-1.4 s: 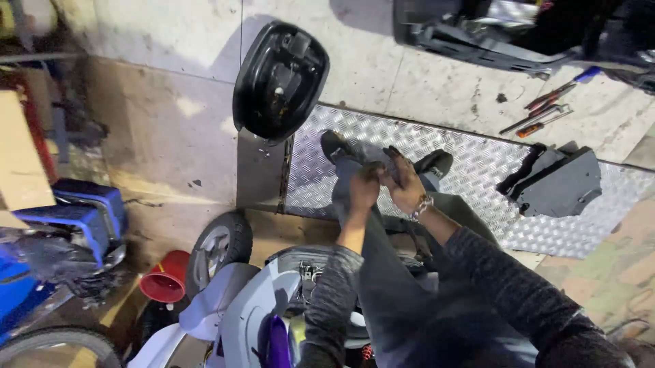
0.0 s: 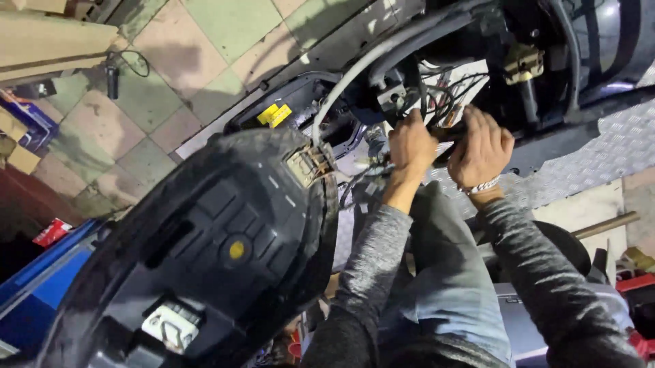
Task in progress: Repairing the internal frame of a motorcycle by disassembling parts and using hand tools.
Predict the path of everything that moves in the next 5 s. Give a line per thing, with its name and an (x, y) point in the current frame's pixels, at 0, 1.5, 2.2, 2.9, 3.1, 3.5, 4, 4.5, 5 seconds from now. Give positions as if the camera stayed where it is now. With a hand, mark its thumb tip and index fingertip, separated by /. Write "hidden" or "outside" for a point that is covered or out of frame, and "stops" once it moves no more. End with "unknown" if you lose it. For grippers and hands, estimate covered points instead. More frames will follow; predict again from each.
black wiring harness with coloured wires: (430, 118) (438, 109) (435, 77) hidden hidden hidden hidden hidden hidden
left hand: (428, 139)/(418, 117) outside (399, 38)/(392, 32) outside outside (487, 132)/(486, 124) (484, 145)/(481, 136) (532, 215)/(542, 209) (561, 204)/(540, 195)
right hand: (469, 139)/(463, 108) (432, 127)/(432, 96) (403, 49)/(410, 55) (433, 122)/(428, 117) (466, 149)/(462, 144) (511, 190)/(506, 186) (553, 174)/(552, 164) (537, 243)/(527, 202) (645, 270)/(590, 231)

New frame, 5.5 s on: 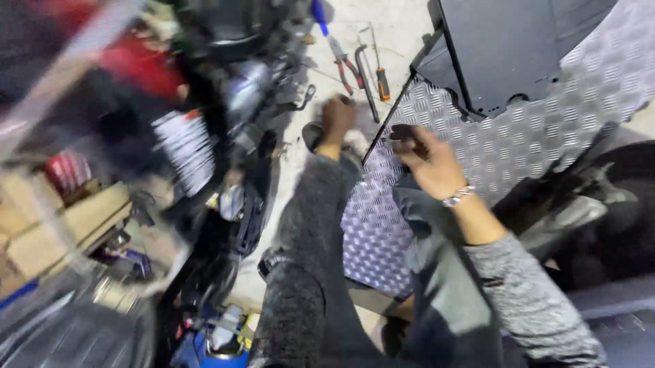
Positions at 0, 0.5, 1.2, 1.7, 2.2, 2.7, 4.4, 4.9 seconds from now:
blue-handled long screwdriver: (324, 27) (324, 27) outside (80, 284) outside outside outside hidden
left hand: (353, 99)/(347, 103) (318, 61)/(307, 45) outside outside/(11, 348) outside outside outside outside
right hand: (398, 150)/(400, 134) (437, 137)/(439, 128) (186, 259)/(213, 240) (103, 161)/(122, 152) outside (9, 265)/(43, 284) outside outside

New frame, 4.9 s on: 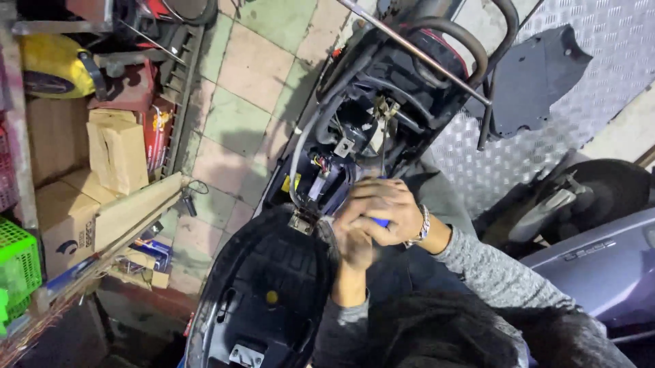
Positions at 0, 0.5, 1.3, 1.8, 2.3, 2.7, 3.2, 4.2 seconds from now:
blue-handled long screwdriver: (383, 179) (372, 167) (369, 150) (373, 147) (616, 241) outside outside outside
left hand: (323, 191)/(344, 181) (335, 205)/(342, 213) (334, 177)/(350, 183) unknown
right hand: (347, 217)/(357, 216) (346, 230)/(332, 212) (358, 163)/(382, 179) (351, 175)/(364, 188) (614, 307)/(589, 295) outside outside outside

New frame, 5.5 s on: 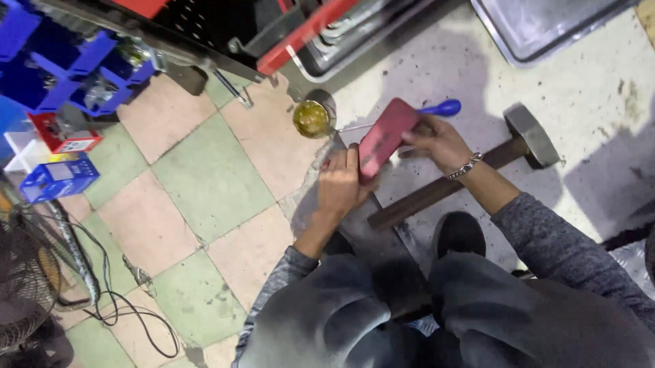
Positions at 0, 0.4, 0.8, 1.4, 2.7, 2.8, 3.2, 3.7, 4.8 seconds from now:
red metal tool case: (387, 139) (378, 168) (385, 166) (384, 168) (372, 187) (372, 187) (391, 180) (389, 174) (389, 174)
steel impact driver: hidden hidden hidden hidden (369, 165) (367, 159) (435, 156) (433, 193) (427, 213)
left hand: (377, 180)/(354, 147) (366, 195)/(359, 159) (382, 184)/(373, 155) (380, 184)/(375, 159) (367, 177)/(362, 169) (357, 154)/(360, 158) (371, 170)/(387, 157) (385, 168)/(386, 158) (382, 197)/(384, 195)
right hand: (399, 134)/(408, 117) (398, 177)/(392, 146) (399, 175)/(394, 152) (401, 177)/(387, 156) (376, 172)/(370, 150) (371, 163)/(371, 145) (441, 154)/(429, 169) (441, 194)/(435, 193) (439, 222)/(434, 229)

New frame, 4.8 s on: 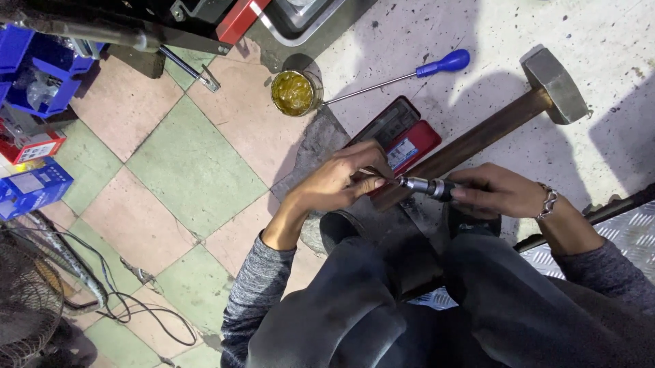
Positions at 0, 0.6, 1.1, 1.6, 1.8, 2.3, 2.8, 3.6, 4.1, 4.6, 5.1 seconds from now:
steel impact driver: (438, 188) (430, 197) (422, 183) (350, 114) hidden hidden hidden hidden hidden hidden hidden
wooden-handled sledge hammer: (489, 131) (489, 131) (489, 131) (474, 218) outside outside hidden hidden hidden hidden hidden
dark screwdriver bit: (381, 177) (384, 182) (366, 214) (324, 285) hidden hidden hidden hidden hidden hidden hidden
left hand: (387, 183)/(389, 178) (394, 188)/(396, 176) (415, 195)/(423, 151) (347, 74)/(387, 121) unknown
right hand: (453, 198)/(447, 205) (443, 198)/(435, 204) (447, 148)/(445, 174) (481, 170)/(480, 173) (462, 328)/(460, 330) outside unknown

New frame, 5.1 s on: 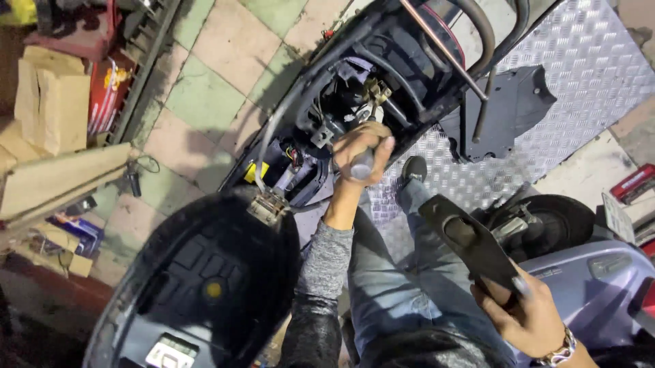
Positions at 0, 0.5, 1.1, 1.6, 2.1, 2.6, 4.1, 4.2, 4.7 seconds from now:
steel impact driver: (363, 160) (347, 146) (360, 138) (348, 149) (347, 143) (337, 152) (342, 126) (344, 127) (339, 146)
wooden-handled sledge hammer: (477, 256) (399, 220) (409, 199) (426, 238) (398, 201) (391, 185) (479, 235) (463, 235) (443, 218)
left hand: (390, 134)/(387, 145) (375, 126)/(363, 144) (378, 147)/(376, 130) (377, 135)/(364, 156) (374, 129)/(360, 149) (356, 133)/(351, 151) (350, 141)/(337, 126) (352, 141)/(345, 124) (375, 160)/(355, 156)
right hand: (478, 290)/(485, 265) (399, 266)/(418, 216) (405, 241)/(427, 228) (414, 267)/(429, 263) (404, 245)/(422, 221) (412, 234)/(423, 205) (464, 254)/(486, 257) (458, 256)/(480, 257) (439, 261)/(451, 230)

